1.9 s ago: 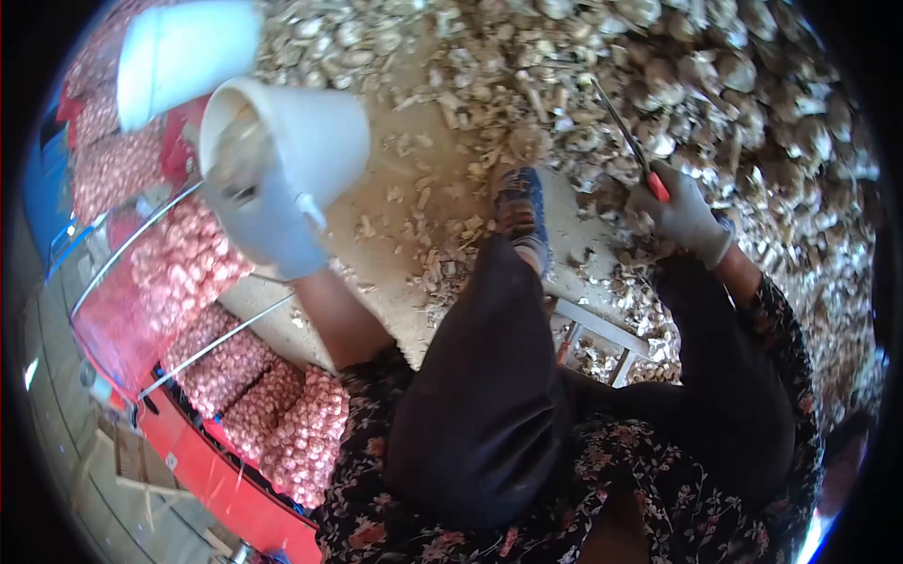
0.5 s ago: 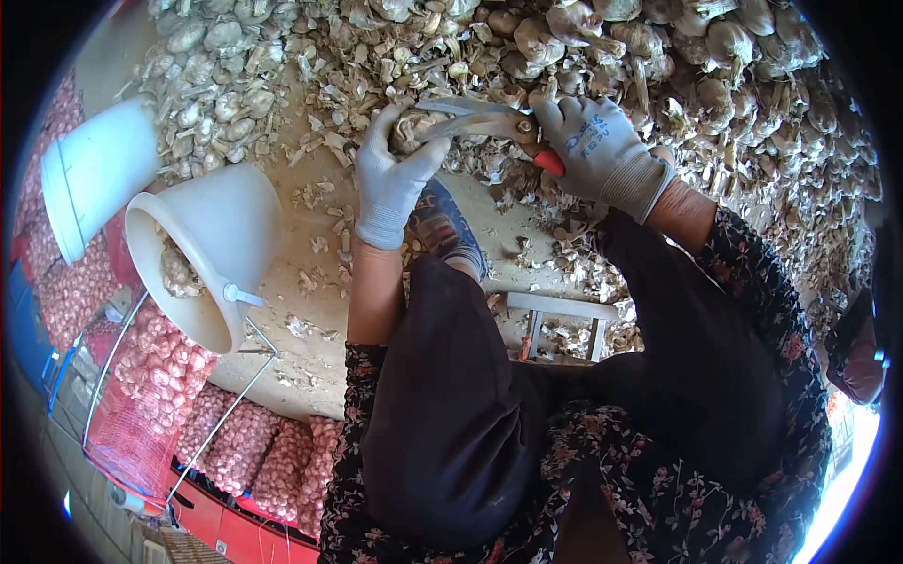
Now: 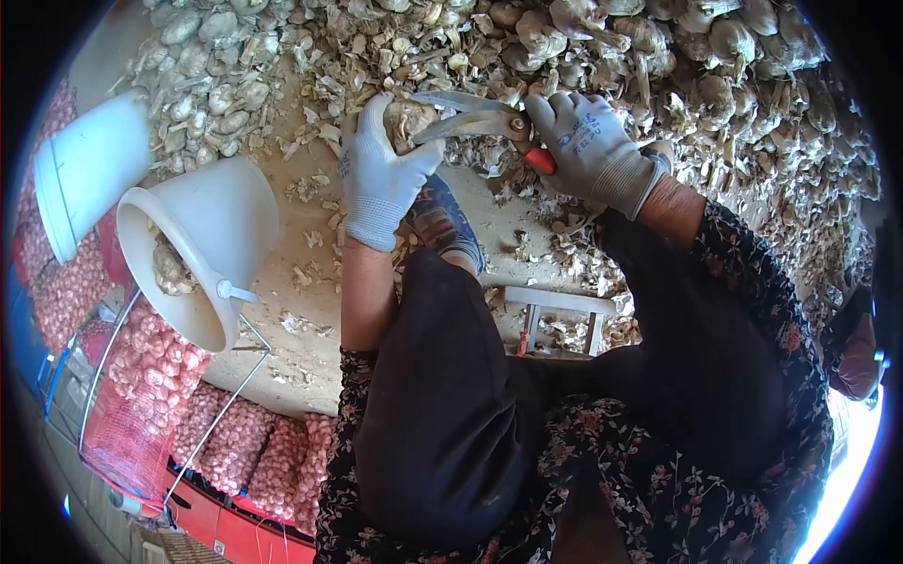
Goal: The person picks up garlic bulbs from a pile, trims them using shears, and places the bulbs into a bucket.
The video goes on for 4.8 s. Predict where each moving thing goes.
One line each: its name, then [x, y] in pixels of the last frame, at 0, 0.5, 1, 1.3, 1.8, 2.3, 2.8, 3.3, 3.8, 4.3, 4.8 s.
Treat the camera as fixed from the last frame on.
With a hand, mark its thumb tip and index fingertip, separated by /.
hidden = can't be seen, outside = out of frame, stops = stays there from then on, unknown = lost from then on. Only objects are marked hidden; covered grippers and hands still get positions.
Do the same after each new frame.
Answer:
red-handled shears: [512, 124] [508, 131] [507, 129] [537, 126] [502, 116] [505, 119] [519, 134] [482, 167] [554, 140] [571, 111] [541, 66]
garlic bulb: [409, 125] [401, 121] [417, 122] [391, 102] [401, 106] [412, 125] [172, 323] [412, 199] [158, 312] hidden hidden
garlic bulb: hidden hidden hidden hidden hidden hidden hidden hidden hidden outside [423, 19]
left hand: [433, 135]/[396, 103] [433, 133]/[394, 104] [439, 133]/[400, 99] [406, 133]/[383, 78] [440, 130]/[389, 72] [440, 148]/[405, 97] [203, 306]/[147, 297] [449, 220]/[403, 144] [169, 296]/[138, 303] outside [469, 54]/outside
right hand: [533, 150]/[544, 108] [527, 168]/[547, 136] [530, 159]/[546, 130] [544, 169]/[562, 147] [535, 151]/[532, 84] [534, 154]/[544, 116] [540, 165]/[542, 134] [526, 201]/[523, 138] [555, 197]/[563, 177] [571, 154]/[580, 135] [564, 110]/[577, 59]

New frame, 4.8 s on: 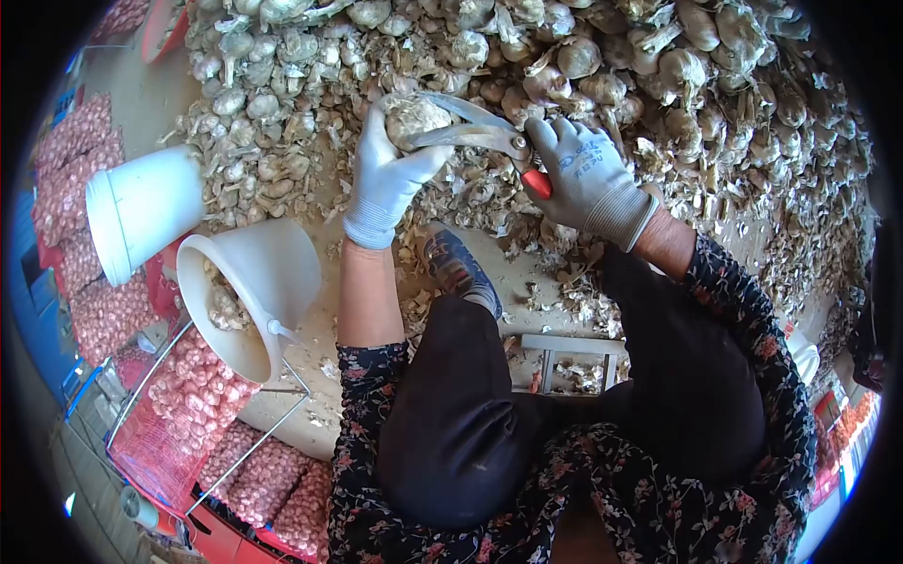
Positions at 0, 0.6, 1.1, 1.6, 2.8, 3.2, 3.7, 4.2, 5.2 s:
red-handled shears: [512, 142] [514, 159] [510, 167] [526, 172] [476, 151] [502, 190] [501, 185] [492, 175] [532, 187]
garlic bulb: [415, 121] [409, 142] [399, 141] [221, 313] hidden hidden hidden hidden hidden
garlic bulb: hidden hidden hidden hidden [403, 140] [398, 176] [434, 172] [427, 161] [196, 329]
left hand: [449, 146]/[415, 97] [436, 153]/[395, 115] [403, 156]/[399, 125] [253, 297]/[243, 290] [425, 146]/[394, 121] [360, 166]/[391, 153] [442, 182]/[431, 147] [453, 181]/[421, 154] [212, 302]/[201, 309]
right hand: [535, 176]/[539, 131] [526, 174]/[539, 162] [515, 200]/[530, 164] [527, 207]/[543, 203] [481, 186]/[501, 161] [512, 224]/[526, 206] [510, 215]/[529, 196] [508, 204]/[521, 167] [536, 204]/[550, 191]

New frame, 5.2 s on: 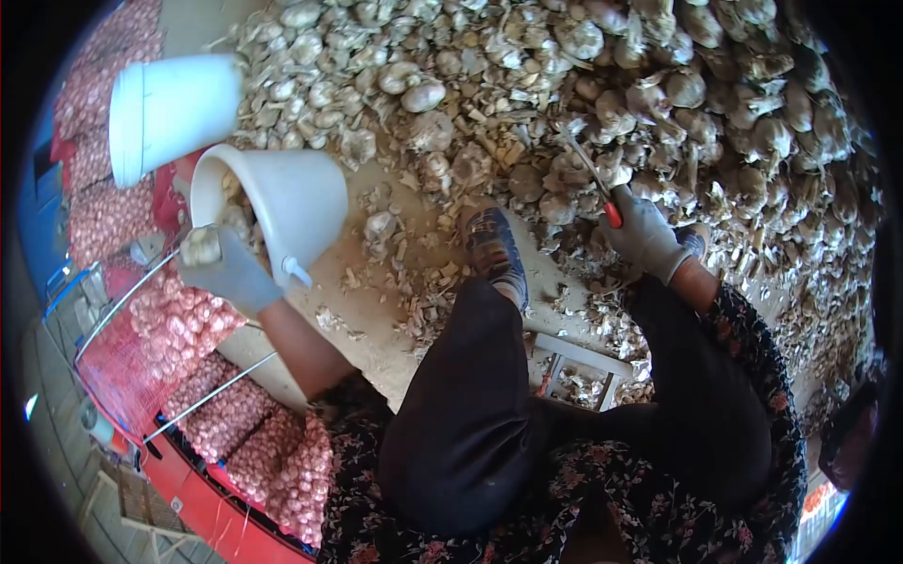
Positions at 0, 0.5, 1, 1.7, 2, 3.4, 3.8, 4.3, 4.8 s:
red-handled shears: [602, 193] [593, 193] [564, 174] [582, 175] [601, 199] [581, 192] [567, 219] [566, 207] [581, 207]
garlic bulb: [358, 145] [367, 144] [482, 151] [508, 155] [479, 124] [232, 252] hidden hidden hidden
garlic bulb: [378, 228] [378, 228] [378, 228] [378, 228] [378, 228] [378, 228] [386, 217] [495, 198] [515, 195]
left hand: [227, 222]/[212, 227] [387, 149]/[372, 141] [508, 182]/[485, 118] [529, 187]/[505, 122] [504, 149]/[483, 100] [241, 244]/[225, 248] [391, 222]/[373, 201] [485, 217]/[497, 180] [499, 216]/[529, 179]
right hand: [604, 211]/[618, 203] [594, 224]/[611, 205] [578, 205]/[589, 163] [594, 209]/[611, 186] [603, 234]/[619, 212] [570, 227]/[579, 227] [573, 248]/[584, 234] [573, 235]/[586, 211] [589, 237]/[597, 207]

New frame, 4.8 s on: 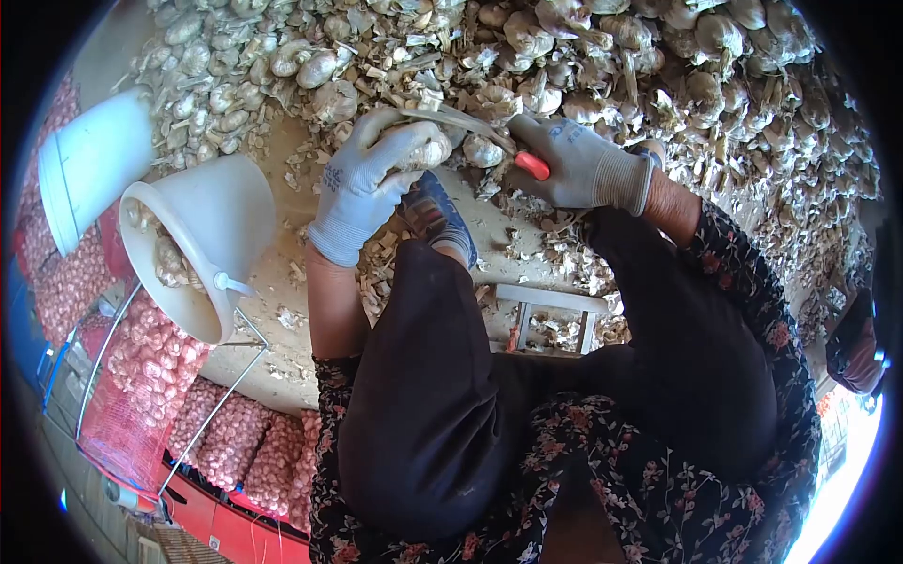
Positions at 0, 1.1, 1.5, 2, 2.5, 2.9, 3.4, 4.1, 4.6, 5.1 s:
red-handled shears: [502, 142] [768, 185] [772, 381] [770, 370] [763, 363] [766, 370] [797, 453] [803, 123] hidden [549, 91]
left hand: [409, 173]/[429, 125] [403, 144]/[378, 117] [390, 192]/[360, 165] [295, 322]/[289, 308] [268, 404]/[266, 393] [276, 563]/[257, 561] [518, 254]/[512, 240] [543, 342]/[540, 322] [480, 248]/[473, 246] [479, 278]/[454, 239]
right hand: [518, 173]/[522, 138] [759, 227]/[767, 210] [760, 377]/[753, 376] [755, 369]/[750, 365] [753, 354]/[746, 357] [755, 361]/[747, 363] [796, 442]/[794, 435] [775, 141]/[727, 108] [802, 65]/[747, 33] outside/[603, 14]

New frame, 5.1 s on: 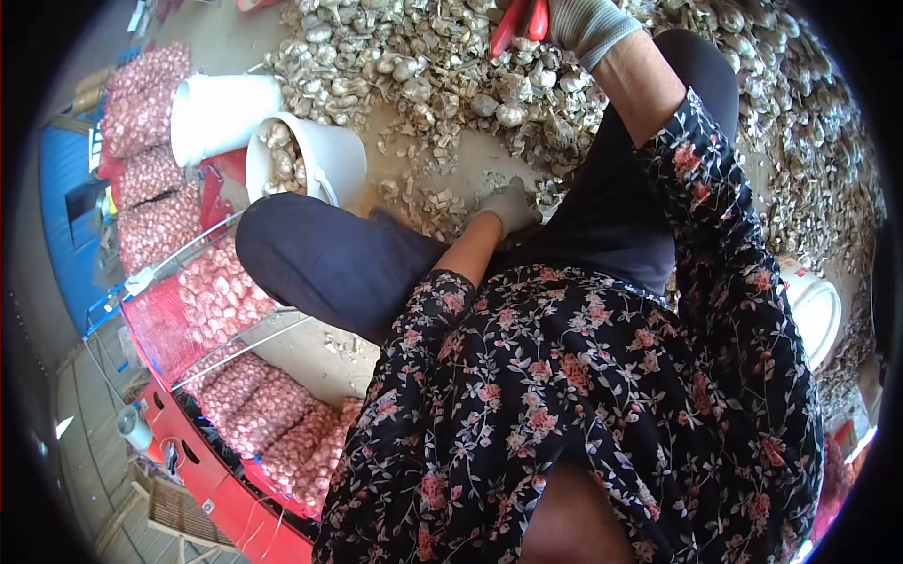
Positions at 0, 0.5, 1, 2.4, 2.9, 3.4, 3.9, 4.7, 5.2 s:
red-handled shears: [522, 14] [567, 3] [529, 112] [525, 128] [564, 125] [550, 110] [532, 99] [530, 118] [519, 125]
garlic bulb: hidden [474, 96] [448, 92] [306, 144] hidden hidden hidden hidden hidden
garlic bulb: [405, 69] [405, 69] [405, 69] [405, 69] [405, 69] [436, 61] [470, 79] [442, 77] [452, 91]
left hand: [535, 219]/[516, 191] [505, 112]/[478, 80] [486, 117]/[446, 65] [289, 144]/[298, 125] [373, 62]/[368, 75] [456, 60]/[427, 54] [497, 93]/[463, 65] [452, 97]/[441, 51] [474, 112]/[439, 63]
right hand: outside [550, 39]/[557, 33] [543, 140]/[554, 93] [513, 165]/[531, 154] [544, 154]/[567, 145] [552, 139]/[571, 125] [531, 133]/[559, 111] [536, 149]/[554, 126] [525, 155]/[544, 126]

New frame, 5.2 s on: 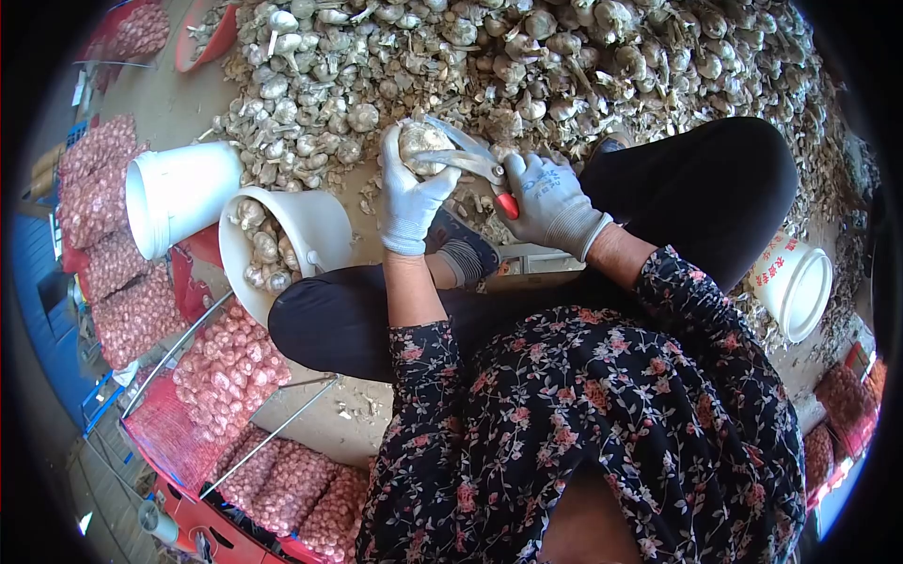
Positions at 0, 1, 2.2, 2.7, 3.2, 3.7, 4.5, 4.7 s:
red-handled shears: [494, 171] [537, 165] [516, 161] [527, 160] [494, 178] [496, 186] [502, 163] [528, 154]
garlic bulb: [348, 148] [348, 148] [449, 130] [441, 132] [431, 143] [426, 148] [321, 197] hidden
left hand: [450, 166]/[408, 122] [378, 153]/[366, 156] [471, 154]/[435, 107] [447, 150]/[427, 113] [425, 157]/[425, 124] [425, 159]/[417, 133] [341, 199]/[311, 198] [257, 229]/[239, 242]
right hand: [505, 199]/[517, 168] [535, 194]/[555, 183] [523, 188]/[541, 164] [532, 192]/[548, 180] [485, 213]/[500, 214] [487, 209]/[498, 222] [498, 191]/[515, 189] [514, 183]/[524, 189]

